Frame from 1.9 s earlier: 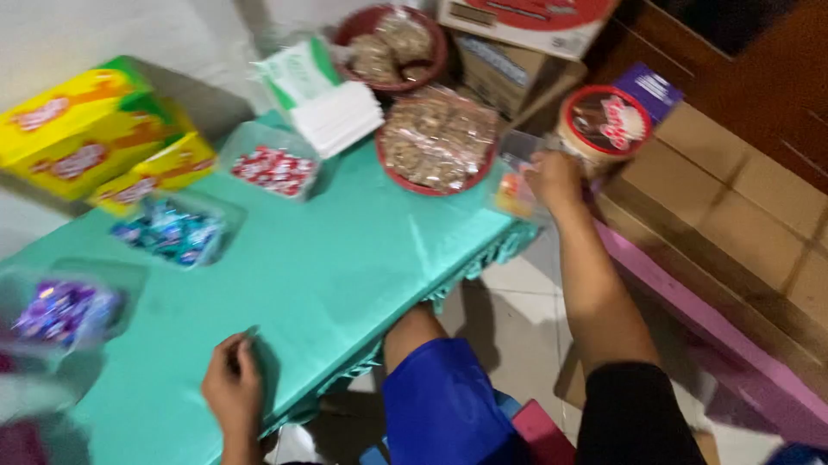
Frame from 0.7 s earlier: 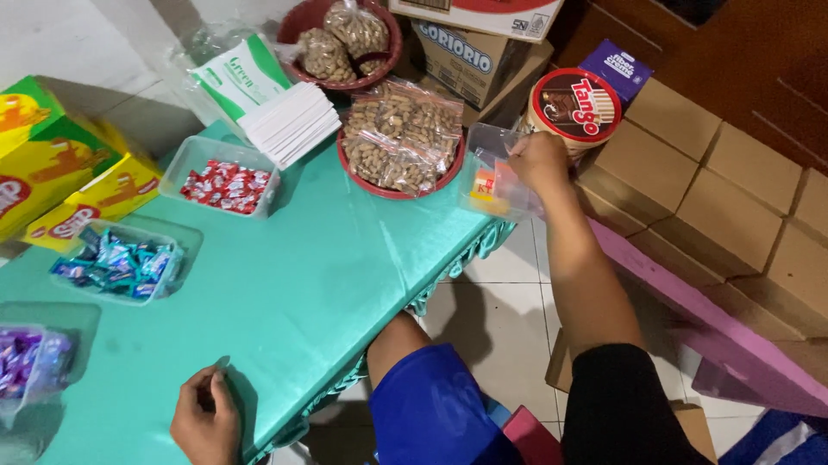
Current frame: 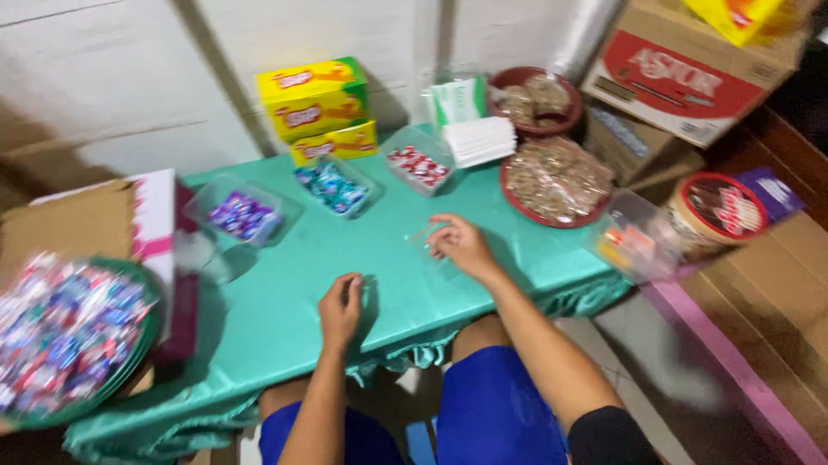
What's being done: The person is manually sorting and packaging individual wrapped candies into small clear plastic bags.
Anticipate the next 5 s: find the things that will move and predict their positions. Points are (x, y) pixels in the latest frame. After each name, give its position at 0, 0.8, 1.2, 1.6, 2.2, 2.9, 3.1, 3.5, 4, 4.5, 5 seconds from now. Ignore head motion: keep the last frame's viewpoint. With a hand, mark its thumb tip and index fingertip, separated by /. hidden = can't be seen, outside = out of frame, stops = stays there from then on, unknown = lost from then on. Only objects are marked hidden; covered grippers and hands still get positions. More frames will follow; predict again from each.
small clear plastic bag: (424, 242) (367, 277) (364, 284) (366, 287) (365, 286) (360, 281) (358, 284) (363, 287) (366, 289) (365, 285) (365, 293)
right hand: (437, 244)/(433, 218) (377, 267)/(372, 264) (372, 277)/(369, 275) (373, 275)/(369, 275) (371, 276)/(367, 276) (362, 275)/(360, 275) (362, 278)/(353, 274) (365, 279)/(360, 274) (366, 284)/(367, 280) (371, 274)/(367, 272) (367, 284)/(363, 276)

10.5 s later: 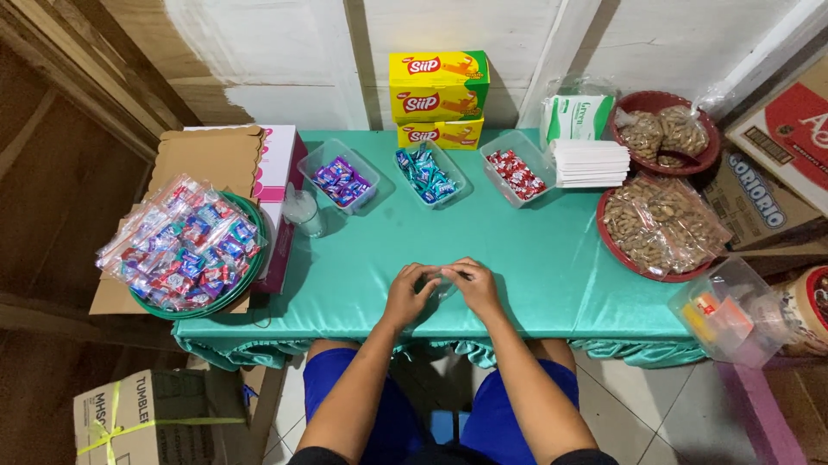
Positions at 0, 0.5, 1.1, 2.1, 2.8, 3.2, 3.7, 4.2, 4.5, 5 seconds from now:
left hand: (440, 281)/(440, 271) (438, 281)/(430, 281) (438, 279)/(433, 279) (438, 281)/(437, 277) (432, 279)/(430, 280) (436, 283)/(431, 282) (418, 268)/(419, 263) (422, 268)/(429, 261) (420, 266)/(426, 259) (445, 290)/(417, 247)

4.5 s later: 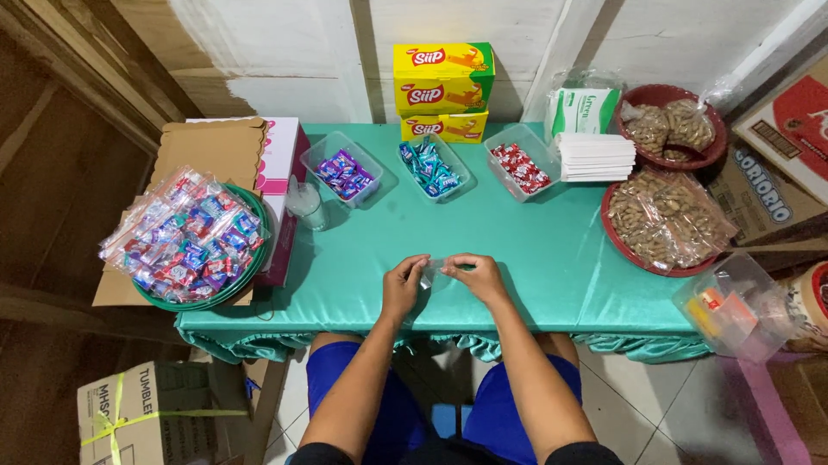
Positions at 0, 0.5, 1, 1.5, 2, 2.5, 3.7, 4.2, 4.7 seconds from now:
small clear plastic bag: (436, 273) (437, 274) (437, 278) (434, 270) (420, 262) (421, 277) (428, 271) stops
purple wrapped candy: hidden hidden hidden hidden hidden (336, 175) (436, 265) (422, 275) (423, 273)
left hand: (423, 260)/(429, 253) (448, 284)/(420, 241) (448, 289)/(445, 265) (437, 272)/(430, 259) (436, 267)/(422, 250) (431, 272)/(424, 267) (443, 277)/(429, 255) stops
right hand: (444, 271)/(446, 265) (448, 280)/(448, 263) (442, 284)/(442, 272) (448, 268)/(447, 264) (365, 186)/(358, 171) (338, 178)/(333, 174) (449, 268)/(443, 247) (442, 266)/(441, 258) (525, 178)/(528, 161)

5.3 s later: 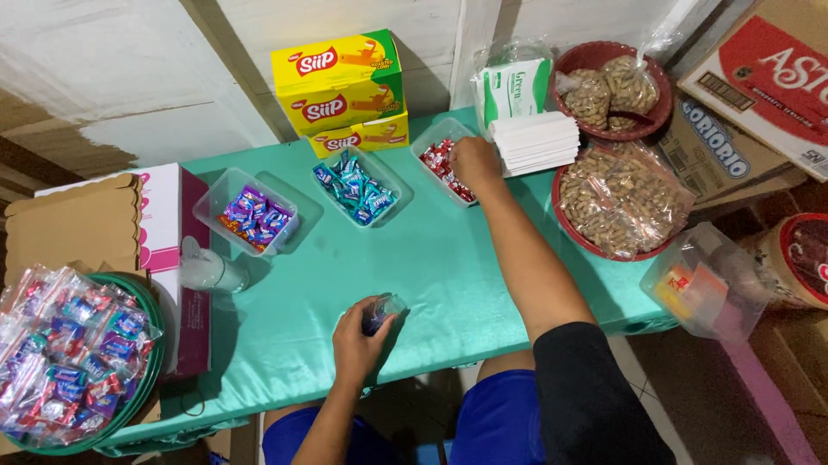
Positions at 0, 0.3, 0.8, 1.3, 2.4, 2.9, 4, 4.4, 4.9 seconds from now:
red and white wrapped candy: hidden (453, 158) (385, 295) (376, 317) (369, 321) (368, 324) hidden hidden hidden
teal wrapped candy: hidden hidden hidden hidden hidden (356, 167) (381, 318) (372, 329) (395, 331)
right hand: (451, 159)/(450, 161) (452, 161)/(450, 155) (394, 293)/(392, 283) (382, 316)/(380, 313) (352, 175)/(354, 167) (357, 170)/(353, 162) (387, 314)/(377, 308) (383, 316)/(376, 311) (391, 323)/(384, 314)

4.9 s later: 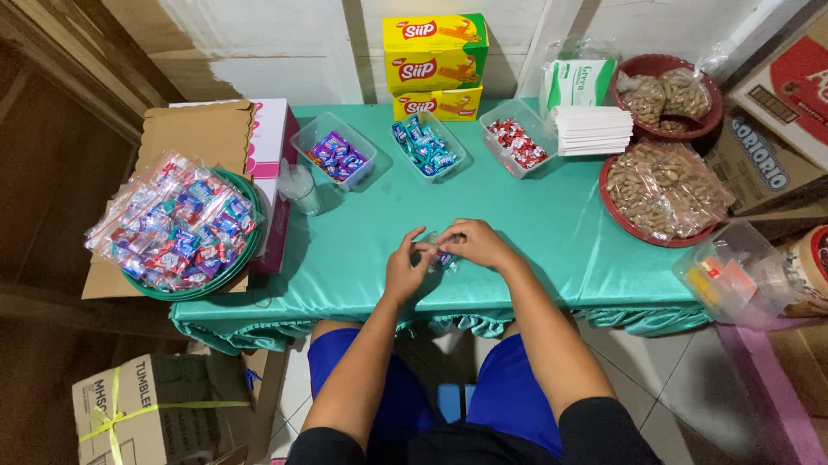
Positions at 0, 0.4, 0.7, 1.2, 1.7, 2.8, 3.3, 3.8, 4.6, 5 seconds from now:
small clear plastic bag: (441, 254) (435, 242) (428, 242) (433, 245) stops
teal wrapped candy: (445, 260) (441, 247) (433, 248) (440, 250) (441, 250) (441, 249) (444, 258) stops
left hand: (432, 254)/(425, 227) (418, 239)/(422, 236) (417, 238)/(420, 234) (412, 228)/(417, 229) (435, 236)/(433, 234) (420, 230)/(421, 229) (428, 235)/(430, 234) (430, 236)/(432, 234) (430, 237)/(431, 235) (422, 235)/(424, 234)
right hand: (444, 251)/(439, 244) (445, 230)/(453, 204) (432, 233)/(434, 223) (437, 233)/(436, 227) (439, 233)/(437, 227) (444, 230)/(444, 228) (436, 241)/(438, 231) stops

